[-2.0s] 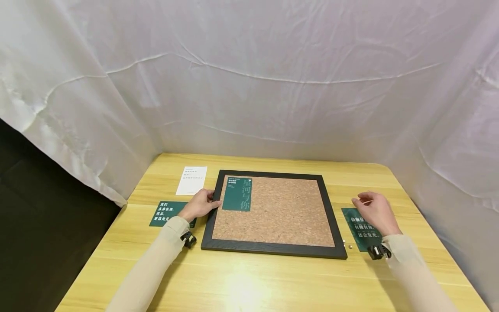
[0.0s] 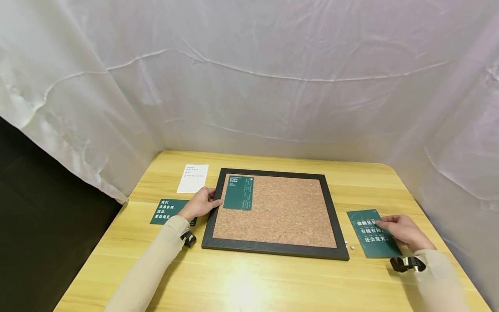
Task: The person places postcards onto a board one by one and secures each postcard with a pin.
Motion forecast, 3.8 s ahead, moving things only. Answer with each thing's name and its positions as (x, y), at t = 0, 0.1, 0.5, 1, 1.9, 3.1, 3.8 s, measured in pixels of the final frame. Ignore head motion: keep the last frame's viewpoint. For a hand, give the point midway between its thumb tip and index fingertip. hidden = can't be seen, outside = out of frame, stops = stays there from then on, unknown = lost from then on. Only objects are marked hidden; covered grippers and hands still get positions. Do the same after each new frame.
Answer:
green postcard with three lines of white text: (373, 233) (373, 232) (370, 230) (368, 224) (353, 207) (310, 186) (293, 184)
right hand: (381, 220) (383, 221) (381, 223) (380, 218) (363, 201) (322, 179) (304, 178)

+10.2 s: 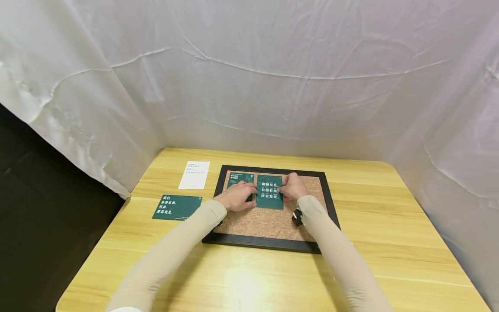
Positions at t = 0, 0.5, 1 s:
right hand: (282, 188) (283, 187) (297, 183)

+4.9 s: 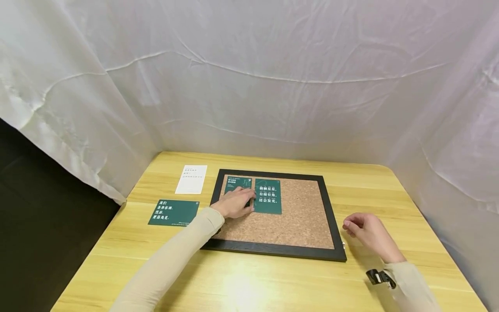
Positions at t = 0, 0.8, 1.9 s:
small metal push pin: (344, 228) (321, 197) (291, 178)
right hand: (346, 224) (321, 195) (292, 179)

